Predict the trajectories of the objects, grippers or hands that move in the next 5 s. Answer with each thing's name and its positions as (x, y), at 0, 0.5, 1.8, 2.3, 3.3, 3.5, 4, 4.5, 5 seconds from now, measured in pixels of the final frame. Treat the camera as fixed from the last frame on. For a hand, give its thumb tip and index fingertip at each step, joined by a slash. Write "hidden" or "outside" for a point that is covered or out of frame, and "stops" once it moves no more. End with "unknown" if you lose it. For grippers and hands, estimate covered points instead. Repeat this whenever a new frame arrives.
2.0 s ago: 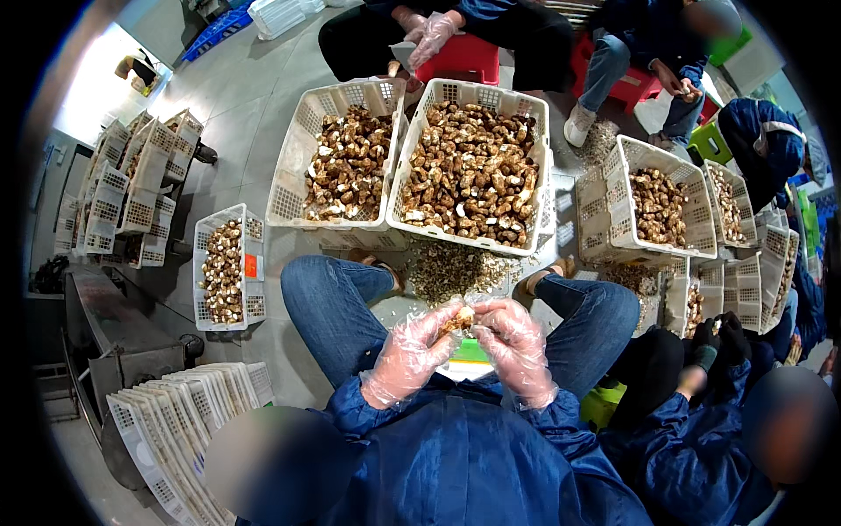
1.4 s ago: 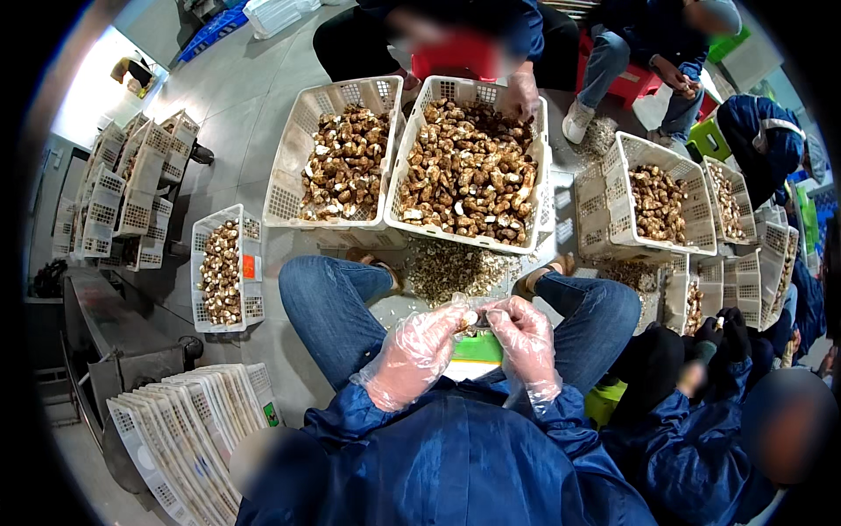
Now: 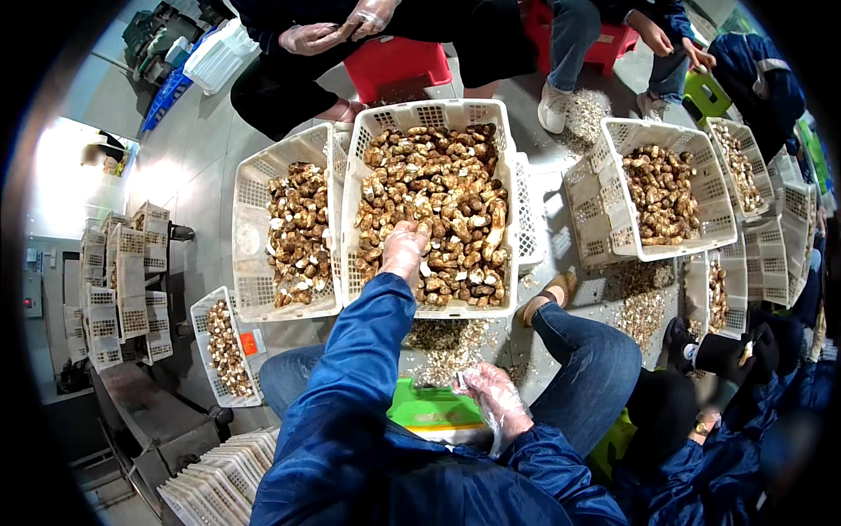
brown and white mushroom: (420, 229) (432, 356) (423, 417) (419, 420) (413, 443) (412, 442) (410, 447) (412, 448) (418, 447)
small metal paring knife: (461, 381) (479, 374) (440, 427) (435, 430) (443, 439) (436, 445) (429, 451) (440, 446) hidden
left hand: (425, 231)/(416, 224) (420, 375)/(425, 330) (400, 419)/(414, 416) (405, 431)/(416, 411) (416, 456)/(407, 425) (418, 456)/(407, 427) (421, 462)/(402, 431) (422, 465)/(401, 432) (419, 458)/(409, 438)
right hand: (468, 375)/(472, 381) (487, 372)/(481, 369) (447, 433)/(447, 427) (443, 437)/(440, 431) (446, 443)/(443, 441) (445, 446)/(442, 446) (438, 456)/(437, 455) (444, 449)/(438, 441) (437, 460)/(434, 458)

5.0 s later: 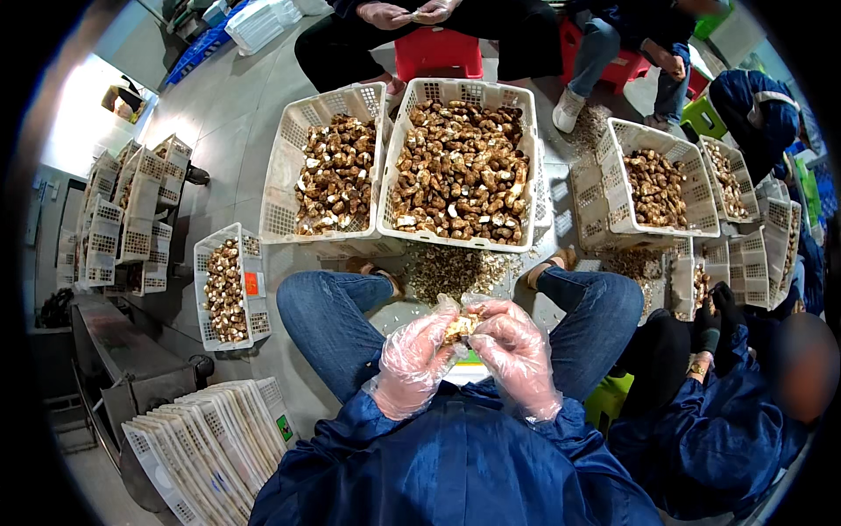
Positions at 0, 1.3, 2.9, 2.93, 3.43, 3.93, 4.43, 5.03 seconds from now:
brown and white mushroom: (459, 327) (458, 324) (450, 327) (450, 328) (448, 332) (449, 335) (444, 340) (440, 343)
left hand: (456, 344)/(452, 314) (449, 340)/(452, 312) (449, 346)/(439, 299) (449, 347)/(439, 301) (443, 348)/(433, 291) (444, 352)/(434, 297) (441, 354)/(433, 294) (444, 353)/(431, 302)
right hand: (480, 336)/(476, 335) (482, 332)/(477, 331) (482, 332)/(482, 325) (485, 330)/(484, 324) (483, 335)/(481, 331) (475, 341)/(476, 339) (477, 341)/(480, 341) (467, 354)/(472, 355)

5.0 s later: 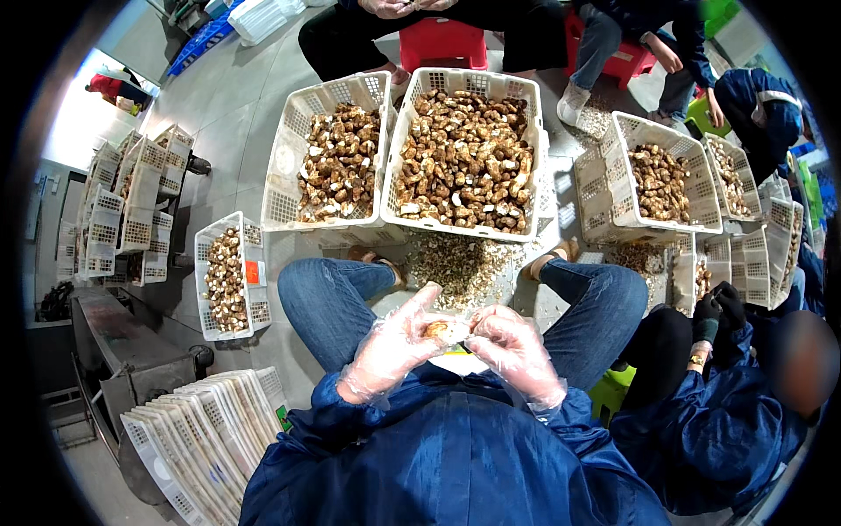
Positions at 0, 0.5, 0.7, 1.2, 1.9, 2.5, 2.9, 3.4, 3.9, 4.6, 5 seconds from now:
brown and white mushroom: (444, 330) (444, 331) (448, 330) (410, 255) hidden hidden hidden hidden hidden hidden hidden
brown mushroom: hidden hidden hidden hidden hidden hidden hidden (450, 182) (468, 285) (482, 289) (481, 289)
small metal paring knife: (467, 333) (470, 327) (464, 330) (495, 291) (494, 301) (491, 301) (486, 304) hidden hidden hidden hidden
left hand: (448, 339)/(435, 289) (438, 343)/(437, 283) (444, 345)/(445, 286) (395, 251)/(404, 237) (460, 186)/(457, 185) (424, 189)/(417, 202) (466, 181)/(453, 177) (450, 177)/(445, 175) (470, 266)/(475, 281) (470, 255)/(493, 276) (465, 268)/(479, 276)
right hand: (471, 341)/(476, 342) (475, 328)/(476, 328) (472, 329)/(474, 328) (505, 285)/(504, 289) (503, 292)/(499, 295) (494, 296)/(496, 302) (489, 296)/(492, 306) (487, 282)/(491, 289) (495, 261)/(496, 268) (492, 264)/(493, 268) (484, 257)/(485, 260)

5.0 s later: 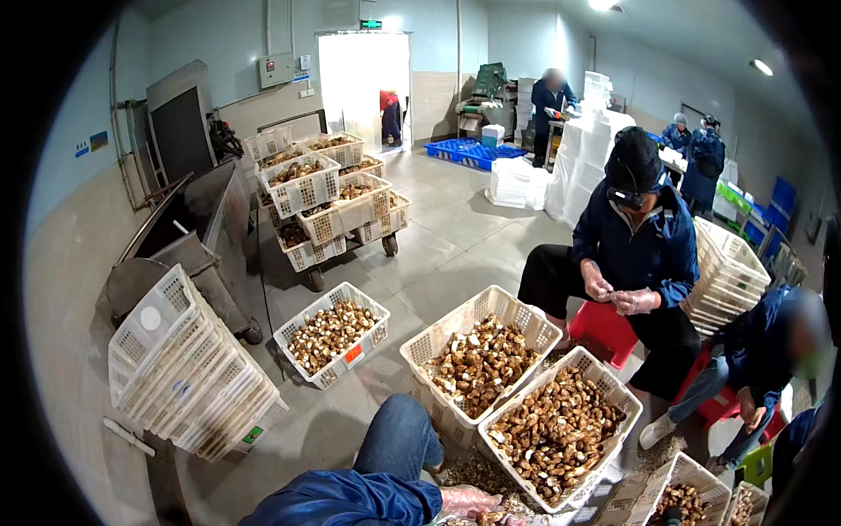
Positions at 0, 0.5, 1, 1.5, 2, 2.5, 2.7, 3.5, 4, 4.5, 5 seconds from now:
brown mushroom: (491, 517) (491, 519) (455, 502) (462, 495) (473, 492) (465, 495) (456, 497) hidden hidden hidden hidden
left hand: (497, 497)/(497, 509) (490, 523)/(497, 512) (458, 502)/(443, 504) (473, 489)/(458, 497) (480, 496)/(479, 495) (468, 495)/(470, 490) (463, 498)/(466, 493) (446, 502)/(446, 502) (438, 504)/(440, 501) stops
right hand: (514, 500)/(512, 502) (513, 502)/(511, 503) (511, 506)/(509, 505) (517, 500)/(515, 498) (515, 500)/(514, 496) (513, 503)/(513, 499) (509, 504)/(508, 499) (503, 520)/(503, 513) outside/(494, 521) outside/(495, 522) (499, 525)/outside

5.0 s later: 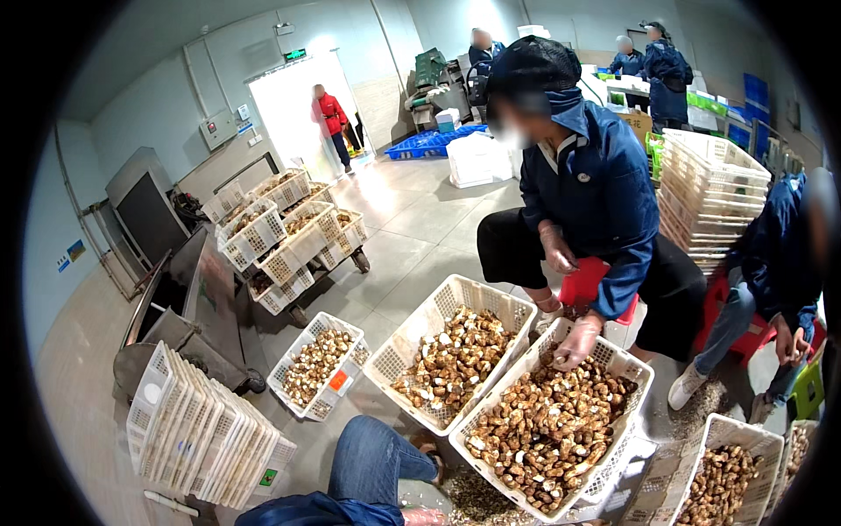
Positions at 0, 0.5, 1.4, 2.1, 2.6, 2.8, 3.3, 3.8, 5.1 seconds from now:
left hand: (445, 513)/(449, 508) (446, 515)/(451, 509) (456, 503)/(453, 513) (461, 513)/(465, 513) (460, 524)/(469, 521) (461, 522)/(464, 523) (457, 509)/(456, 517) (459, 513)/(455, 519) (458, 520)/(458, 515)

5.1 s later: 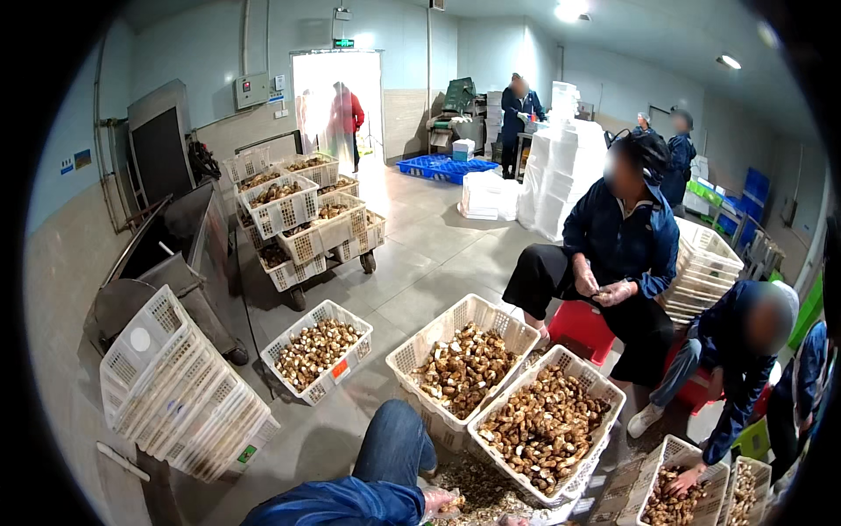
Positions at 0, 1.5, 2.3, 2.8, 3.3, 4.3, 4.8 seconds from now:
brown mushroom: (453, 502) (444, 518) (472, 485) (502, 413) (490, 401) (518, 401) (521, 393)
left hand: (451, 510)/(451, 506) (449, 508)/(451, 509) (478, 476)/(482, 478) (498, 406)/(499, 414) (489, 394)/(487, 397) (521, 390)/(522, 394) (524, 381)/(524, 388)
right hand: (511, 513)/(510, 514) (488, 521)/outside (503, 519)/(504, 524) (637, 379)/(635, 382) (649, 345)/(649, 350) (585, 433)/(583, 432) (597, 433)/(594, 430)

